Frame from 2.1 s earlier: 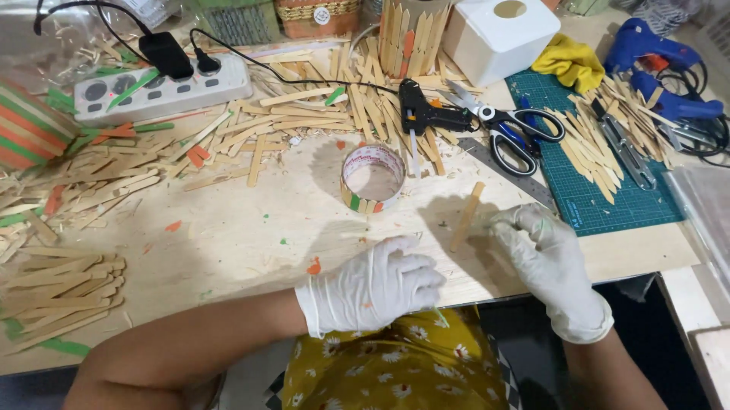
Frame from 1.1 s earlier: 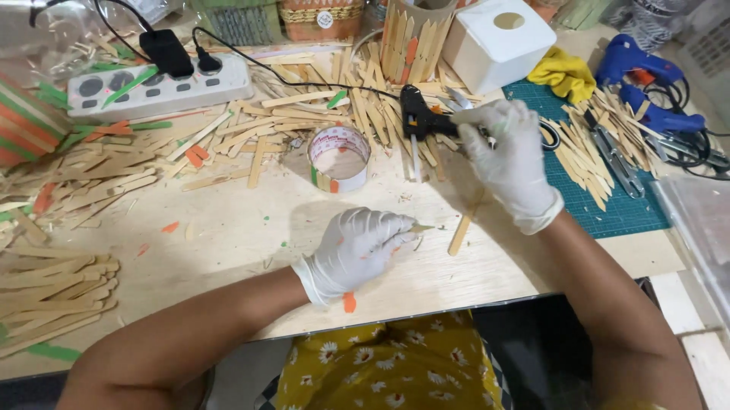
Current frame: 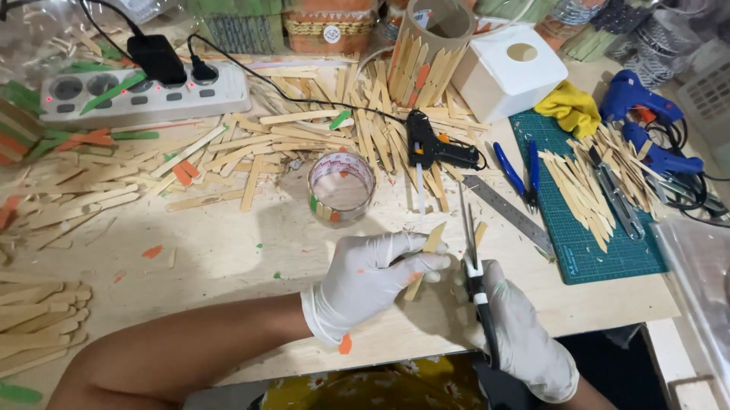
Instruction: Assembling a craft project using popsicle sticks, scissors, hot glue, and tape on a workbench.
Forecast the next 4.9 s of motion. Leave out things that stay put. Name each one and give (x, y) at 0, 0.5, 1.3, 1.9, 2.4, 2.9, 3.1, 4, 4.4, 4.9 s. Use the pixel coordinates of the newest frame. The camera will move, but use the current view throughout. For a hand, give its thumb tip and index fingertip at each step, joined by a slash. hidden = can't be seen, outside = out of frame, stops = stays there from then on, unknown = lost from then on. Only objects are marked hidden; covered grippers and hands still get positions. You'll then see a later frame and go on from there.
black-and-white scissors: (476, 277) (459, 273) (455, 275) (458, 279) (459, 280) (463, 285) (462, 286) (534, 284) (583, 275) (525, 309)
green popsicle stick: (424, 261) (422, 267) (423, 270) (426, 276) (425, 283) (426, 297) (425, 300) (452, 316) (449, 327) (440, 274)
left hand: (437, 264)/(442, 258) (431, 261)/(437, 263) (426, 267)/(440, 263) (428, 273)/(441, 257) (433, 276)/(444, 260) (434, 286)/(444, 273) (436, 287)/(446, 275) (453, 326)/(448, 331) (462, 323)/(474, 330) (449, 283)/(436, 276)
right hand: (473, 295)/(463, 263) (468, 330)/(482, 267) (454, 320)/(451, 293) (458, 325)/(450, 275) (459, 323)/(457, 295) (462, 338)/(469, 272) (462, 332)/(471, 268) (462, 310)/(487, 297) (481, 297)/(503, 266) (454, 328)/(462, 298)

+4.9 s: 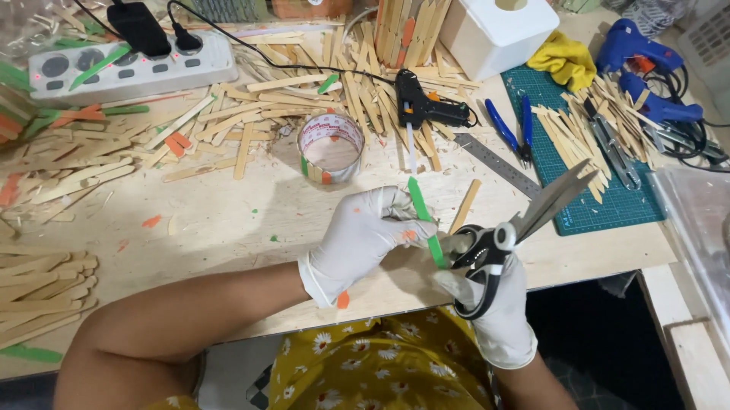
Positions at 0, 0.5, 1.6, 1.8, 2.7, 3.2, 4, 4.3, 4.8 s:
black-and-white scissors: (503, 238) (552, 216) (490, 175) (489, 172) (487, 172) (482, 172) (474, 185) (483, 176) (503, 215)
tape roll with glued sticks: (331, 149) (339, 146) (402, 166) (405, 166) (407, 168) (405, 169) (407, 170) (404, 170) (366, 103)
green popsicle stick: (427, 222) (465, 201) (419, 192) (417, 188) (415, 191) (414, 193) (412, 199) (412, 194) (396, 125)
left hand: (436, 230)/(423, 224) (355, 174)/(342, 156) (395, 191)/(411, 168) (390, 196)/(405, 179) (402, 198)/(407, 188) (407, 192)/(407, 189) (407, 201)/(409, 192) (404, 199)/(405, 188) (394, 142)/(388, 148)
right hand: (441, 271)/(450, 245) (478, 245)/(497, 235) (434, 228)/(452, 213) (437, 223)/(454, 210) (437, 218)/(457, 207) (436, 220)/(456, 209) (436, 227)/(453, 212) (434, 223)/(454, 210) (450, 229)/(447, 208)

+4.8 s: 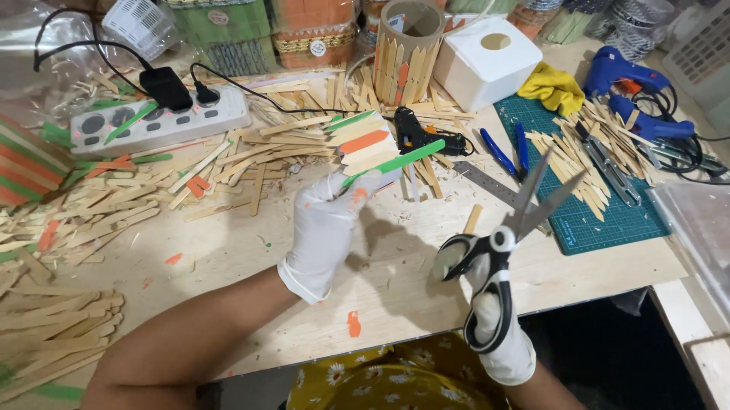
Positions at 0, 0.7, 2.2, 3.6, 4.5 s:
black-and-white scissors: (502, 240) (433, 232) (449, 225) (440, 248) (440, 247)
tape roll with glued sticks: (366, 146) (393, 172) (322, 199) stops
green popsicle stick: (395, 163) (422, 196) (436, 187) (438, 211) (436, 216)
left hand: (394, 178)/(388, 184) (395, 212)/(403, 207) (345, 232)/(321, 228) (418, 219)/(393, 252) (415, 224)/(406, 249)
right hand: (452, 256)/(449, 235) (421, 292)/(412, 269) (446, 272)/(428, 265) (432, 289)/(426, 278) (429, 283)/(430, 278)

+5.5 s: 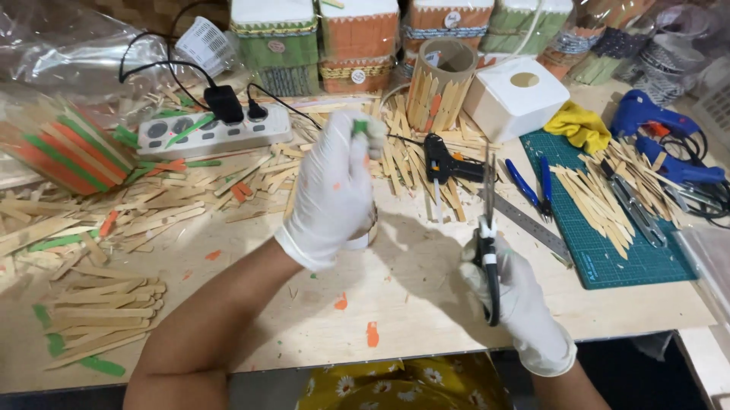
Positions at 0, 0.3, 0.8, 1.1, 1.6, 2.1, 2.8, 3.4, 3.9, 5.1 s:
black-and-white scissors: (487, 232) (538, 224) (507, 235) (493, 202) (435, 171) (442, 173) (512, 150) (476, 150) (442, 181) (442, 186)
green popsicle stick: (359, 129) (331, 26) (355, 60) (394, 107) (415, 127) (424, 152) (443, 169) (430, 166) (424, 161) (423, 162)
left hand: (360, 143)/(378, 137) (329, 35)/(338, 17) (368, 60)/(357, 70) (395, 119)/(415, 115) (413, 142)/(416, 136) (425, 163)/(425, 150) (432, 178)/(424, 193) (432, 169)/(435, 167) (425, 170)/(426, 161) (426, 169)/(426, 173)
right hand: (460, 269)/(466, 261) (503, 236)/(517, 236) (480, 253)/(505, 253) (467, 235)/(472, 229) (418, 209)/(423, 204) (442, 207)/(433, 214) (452, 186)/(458, 171) (435, 187)/(440, 188) (430, 210)/(432, 222) (436, 221)/(438, 222)

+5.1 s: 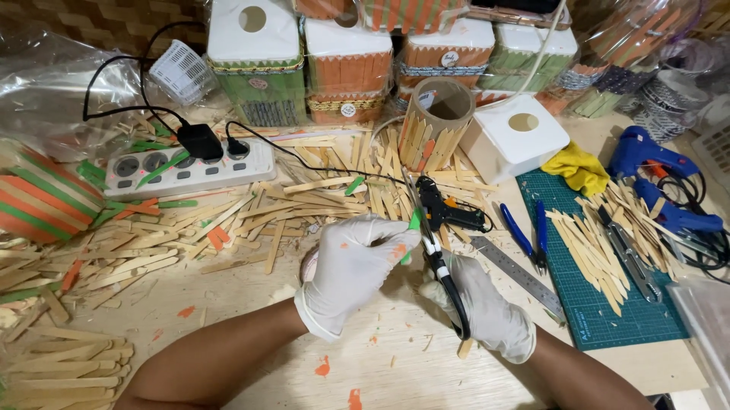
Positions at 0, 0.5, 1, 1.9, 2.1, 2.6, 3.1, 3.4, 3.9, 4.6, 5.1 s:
black-and-white scissors: (432, 246) (437, 231) (437, 238) (443, 254) (433, 259) (433, 263) (428, 253) (422, 239) (453, 193) (502, 277) (505, 278)
green popsicle stick: (412, 231) (406, 214) (390, 206) (406, 213) (418, 230) (419, 238) (411, 236) (404, 228) (419, 246) (394, 327) (411, 338)
left hand: (414, 238)/(415, 244) (406, 232)/(410, 230) (380, 208)/(413, 219) (402, 226)/(404, 207) (414, 242)/(415, 230) (418, 252)/(420, 241) (413, 246)/(414, 245) (409, 237)/(406, 234) (417, 252)/(419, 230) (381, 342)/(416, 311) (395, 341)/(405, 341)
right hand: (424, 290)/(427, 282) (427, 275)/(421, 276) (424, 282)/(423, 280) (426, 306)/(416, 294) (415, 304)/(401, 296) (412, 310)/(387, 311) (408, 297)/(423, 295) (406, 287)/(418, 282) (444, 250)/(464, 235) (527, 300)/(528, 278) (419, 341)/(421, 348)

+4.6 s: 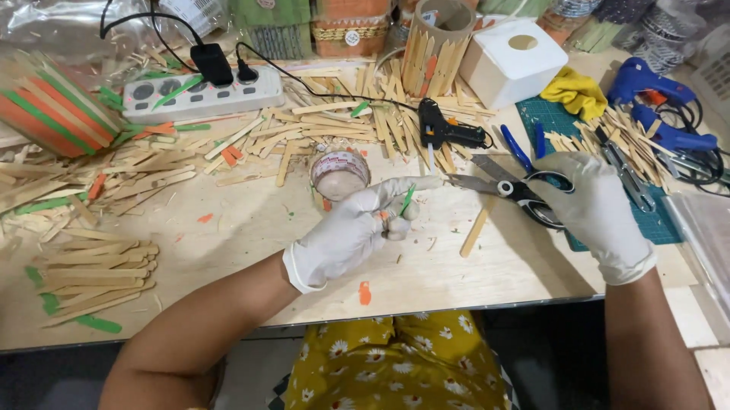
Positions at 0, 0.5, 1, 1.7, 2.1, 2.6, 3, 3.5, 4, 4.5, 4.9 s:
green popsicle stick: (407, 202) (423, 220) (422, 219) (420, 220) (408, 220) (403, 224) (401, 230) (399, 225) (402, 227) (416, 232) (410, 237)
grey utility knife: (630, 177) (630, 177) (617, 150) (631, 161) (455, 229) (438, 236) (430, 234) (427, 235) (426, 235) (450, 215) (437, 231)
left hand: (396, 216)/(428, 185) (407, 232)/(417, 232) (409, 233)/(421, 233) (418, 233)/(426, 231) (410, 225)/(419, 232) (409, 226)/(412, 231) (410, 231)/(413, 231) (403, 233)/(410, 238) (403, 234)/(411, 239) (413, 248)/(424, 246) (408, 240)/(416, 235)
right hand: (530, 187)/(532, 169) (431, 212)/(433, 218) (640, 151)/(627, 161) (633, 180)/(652, 172) (469, 238)/(464, 214) (449, 242)/(446, 218) (432, 236)/(450, 229) (432, 235)/(452, 230) (433, 239)/(453, 230) (439, 219)/(464, 207) (438, 227)/(447, 221)

